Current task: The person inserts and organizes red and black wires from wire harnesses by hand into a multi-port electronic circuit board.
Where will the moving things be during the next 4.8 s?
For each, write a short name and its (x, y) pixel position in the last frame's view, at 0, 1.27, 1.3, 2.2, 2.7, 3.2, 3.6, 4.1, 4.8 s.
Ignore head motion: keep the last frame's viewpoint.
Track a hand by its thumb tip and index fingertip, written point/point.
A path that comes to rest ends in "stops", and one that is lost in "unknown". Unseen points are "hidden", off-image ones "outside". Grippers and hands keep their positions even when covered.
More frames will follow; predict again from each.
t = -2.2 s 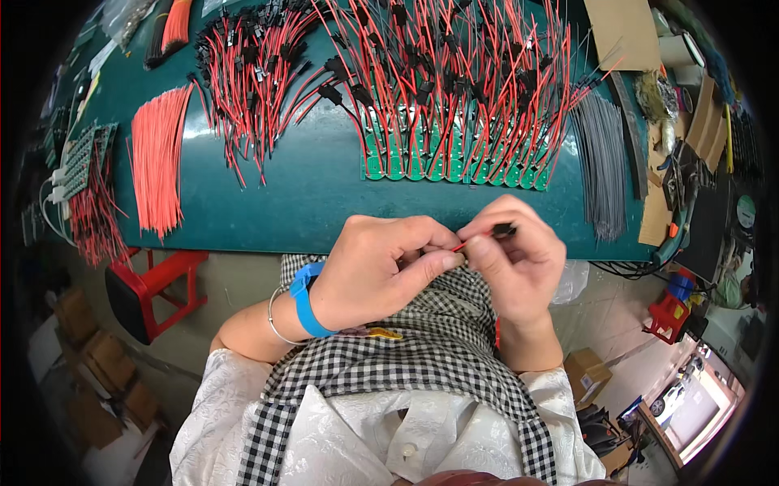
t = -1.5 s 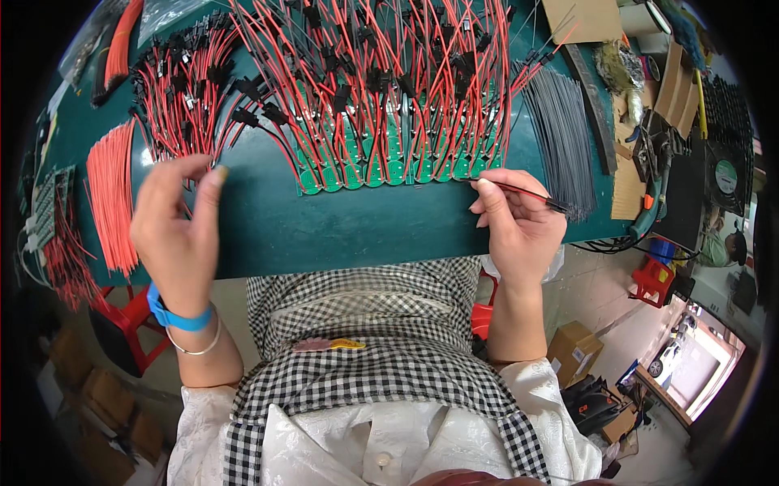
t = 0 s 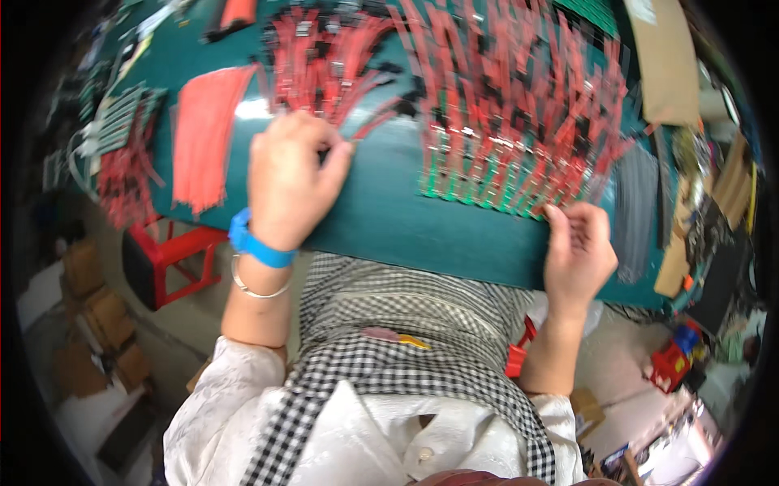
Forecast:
red and black wire harness: hidden (592, 250) (592, 249) (585, 248) (586, 248) (576, 230) hidden hidden hidden
red and black wire harness: hidden hidden hidden (247, 100) (237, 134) (266, 155) (488, 248) (533, 302) (604, 238)
left hand: (347, 146)/(334, 148) (339, 124)/(326, 128) (335, 126)/(321, 130) (238, 117)/(243, 92) (235, 138)/(258, 115) (299, 169)/(325, 154) (468, 258)/(469, 267) (492, 307)/(487, 316) (334, 118)/(316, 115)
right hand: (554, 205)/(564, 213) (572, 228)/(576, 224) (572, 228)/(575, 224) (569, 225)/(574, 224) (571, 227)/(576, 226) (565, 219)/(573, 221) (561, 205)/(579, 219) (512, 316)/(514, 316) (584, 225)/(584, 220)

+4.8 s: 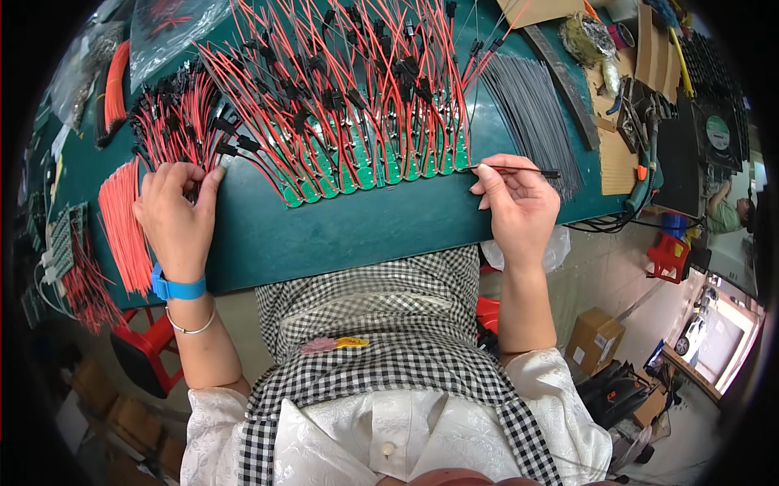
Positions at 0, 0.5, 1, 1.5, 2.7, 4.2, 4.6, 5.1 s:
green circuit board panel with wires: (371, 143) (371, 143) (371, 143) (371, 143) (363, 140) (367, 154) (352, 168) (338, 181)
left hand: (210, 173)/(195, 178) (196, 171)/(182, 188) (278, 207)/(257, 216) (283, 210)/(261, 211) (289, 216)/(268, 214) (226, 189)/(250, 184) (145, 196)/(277, 92) (146, 269)/(264, 104)
right hand: (484, 165)/(483, 160) (483, 163)/(481, 160) (482, 165)/(481, 165) (478, 162)/(477, 166) (447, 156)/(467, 155) (507, 154)/(491, 114) (522, 171)/(500, 118) (508, 175)/(486, 123)

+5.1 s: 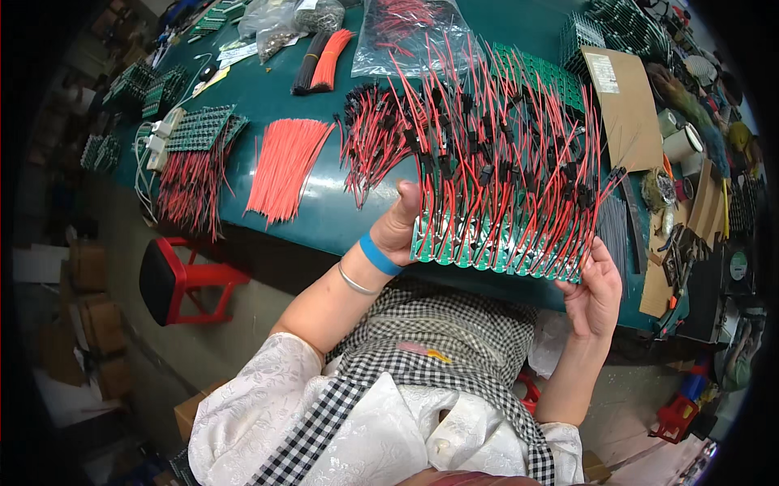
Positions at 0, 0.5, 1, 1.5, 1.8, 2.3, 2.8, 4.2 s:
green circuit board panel with wires: (502, 222) (500, 228) (476, 222) (466, 213) (462, 204) (461, 200) (461, 207) hidden
brown cardboard sheet with label: (623, 107) (623, 107) (623, 107) (623, 107) (623, 107) (626, 102) (690, 136) (492, 211)
left hand: (405, 184)/(486, 156) (396, 195)/(478, 165) (370, 169)/(442, 157) (377, 158)/(441, 150) (373, 155)/(438, 145) (373, 152)/(435, 139) (372, 154)/(439, 140) (416, 197)/(476, 192)
right hand: (589, 258)/(583, 228) (590, 260)/(582, 230) (572, 253)/(564, 224) (635, 188)/(631, 176) (633, 155)/(629, 153) (637, 156)/(635, 153) (697, 201)/(692, 180) (570, 236)/(581, 222)

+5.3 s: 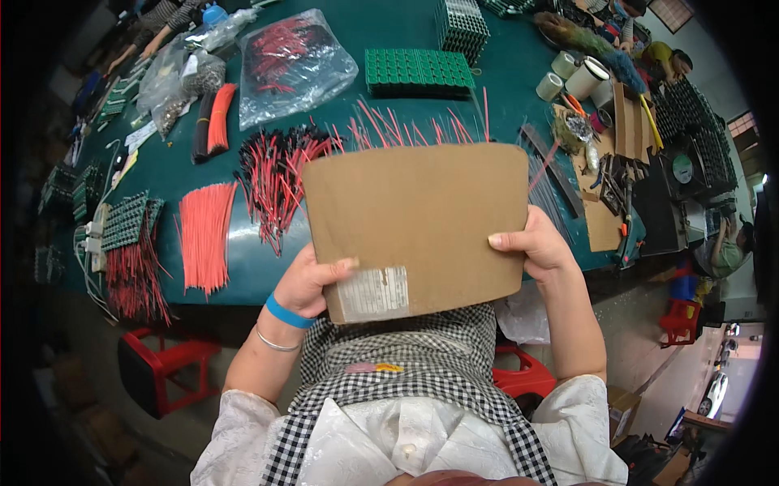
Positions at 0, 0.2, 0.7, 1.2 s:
brown cardboard sheet with label: (417, 228) (411, 232) (396, 220) (434, 337)
left hand: (353, 262)/(363, 230) (359, 278)/(370, 233) (344, 276)/(356, 225) (371, 332)/(401, 289)
right hand: (494, 236)/(489, 200) (487, 244)/(475, 204) (471, 219)/(458, 173) (492, 267)/(488, 260)

